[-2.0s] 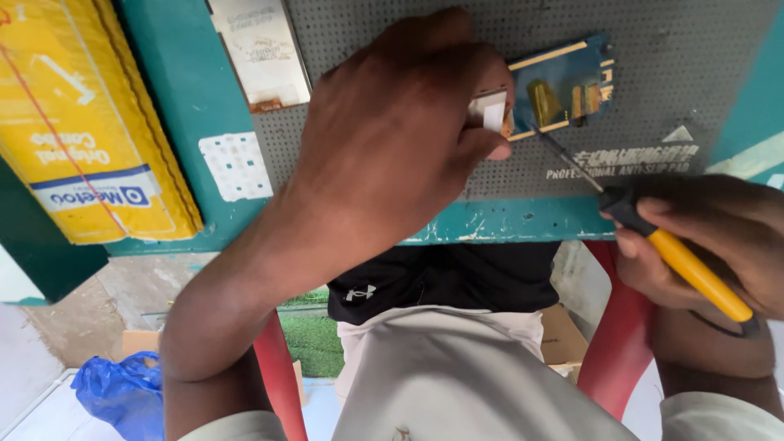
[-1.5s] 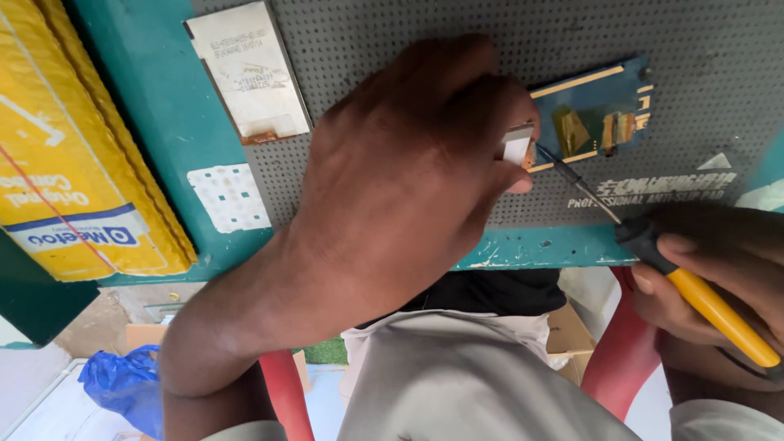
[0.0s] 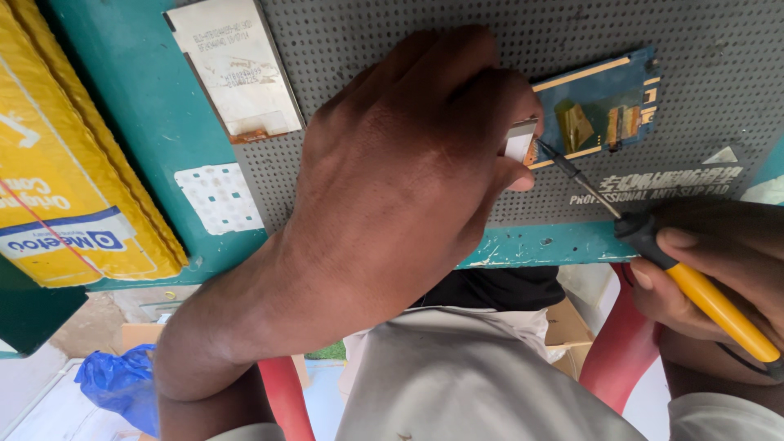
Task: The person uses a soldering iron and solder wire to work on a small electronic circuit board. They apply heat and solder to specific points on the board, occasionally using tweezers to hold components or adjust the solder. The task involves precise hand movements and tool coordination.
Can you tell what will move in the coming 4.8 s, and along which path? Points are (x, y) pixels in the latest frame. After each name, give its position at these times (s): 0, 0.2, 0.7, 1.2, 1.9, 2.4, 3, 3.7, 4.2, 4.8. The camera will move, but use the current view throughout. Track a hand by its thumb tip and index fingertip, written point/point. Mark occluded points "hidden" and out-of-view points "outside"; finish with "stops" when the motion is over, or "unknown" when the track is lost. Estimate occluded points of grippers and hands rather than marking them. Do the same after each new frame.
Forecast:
right hand: (656, 255)/(658, 247) (659, 251)/(657, 242) (657, 257)/(656, 242) (648, 259)/(667, 237) (651, 253)/(646, 252) (635, 263)/(659, 240) (642, 262)/(656, 243) (654, 252)/(649, 254) (648, 256)/(640, 246) (658, 261)/(654, 249)

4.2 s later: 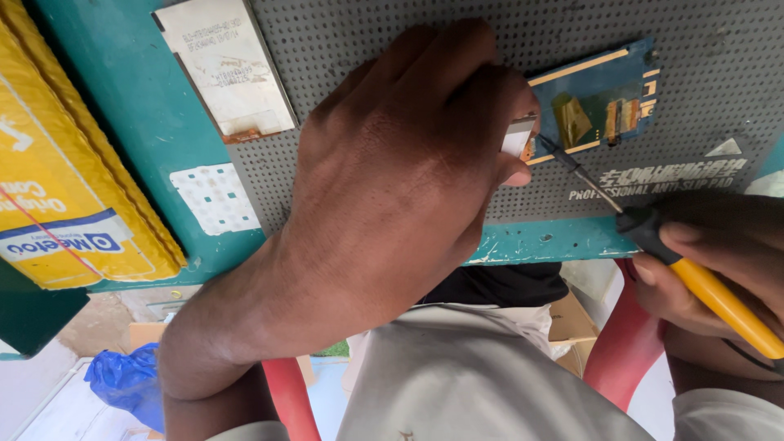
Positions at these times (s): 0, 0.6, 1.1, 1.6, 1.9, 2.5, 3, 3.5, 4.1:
left hand: (520, 171)/(515, 120) (526, 173)/(518, 126) (523, 176)/(517, 127) (524, 177)/(516, 130) (520, 180)/(511, 134) (520, 175)/(508, 147) (518, 172)/(500, 148) (524, 176)/(507, 152) (525, 172)/(509, 151)
right hand: (657, 248)/(648, 238) (665, 253)/(661, 240) (658, 259)/(651, 245) (660, 261)/(652, 242) (660, 259)/(653, 256) (652, 251)/(654, 232) (638, 254)/(672, 230) (630, 255)/(659, 230) (629, 250)/(658, 225)

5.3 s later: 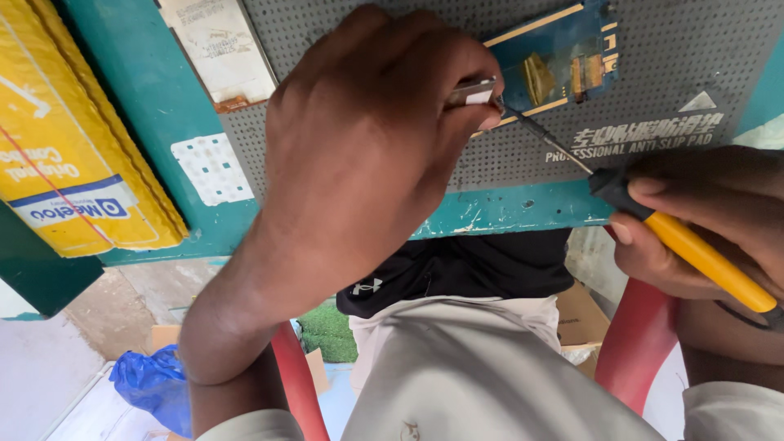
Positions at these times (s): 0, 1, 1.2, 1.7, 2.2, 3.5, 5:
yellow-handled soldering iron: (639, 209) (661, 207) (669, 207) (677, 206) (673, 243) (641, 224) (613, 224)
blue phone circuit board: (511, 78) (511, 78) (511, 78) (511, 78) (497, 89) (503, 101) (514, 85)
small LCD screen with orange flex cable: (472, 93) (432, 71) (428, 72) (397, 67) hidden hidden hidden
left hand: (481, 118)/(465, 96) (475, 62)/(450, 71) (474, 60)/(448, 70) (448, 59)/(430, 57) (428, 153)/(406, 124) (438, 200)/(411, 186) (433, 175)/(415, 163)
right hand: (614, 212)/(647, 184) (646, 206)/(681, 180) (656, 202)/(678, 179) (671, 198)/(663, 186) (706, 226)/(653, 235) (628, 231)/(654, 201) (606, 240)/(621, 202)

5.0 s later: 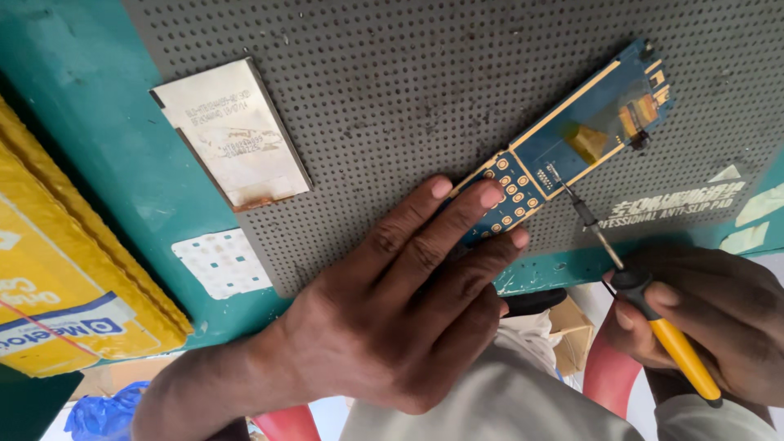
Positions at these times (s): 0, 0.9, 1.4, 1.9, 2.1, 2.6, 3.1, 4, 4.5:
left hand: (489, 300)/(460, 276) (483, 295)/(461, 269) (482, 293)/(457, 272) (481, 292)/(456, 274) (480, 292)/(455, 273) (474, 290)/(456, 273) (473, 288)/(450, 273) (466, 289)/(444, 275) (465, 291)/(448, 272)
right hand: (627, 306)/(653, 285) (628, 295)/(660, 281) (623, 293)/(657, 277) (625, 294)/(657, 278) (626, 297)/(657, 279) (625, 292)/(657, 278) (621, 292)/(662, 278) (624, 294)/(663, 273) (635, 292)/(671, 270)

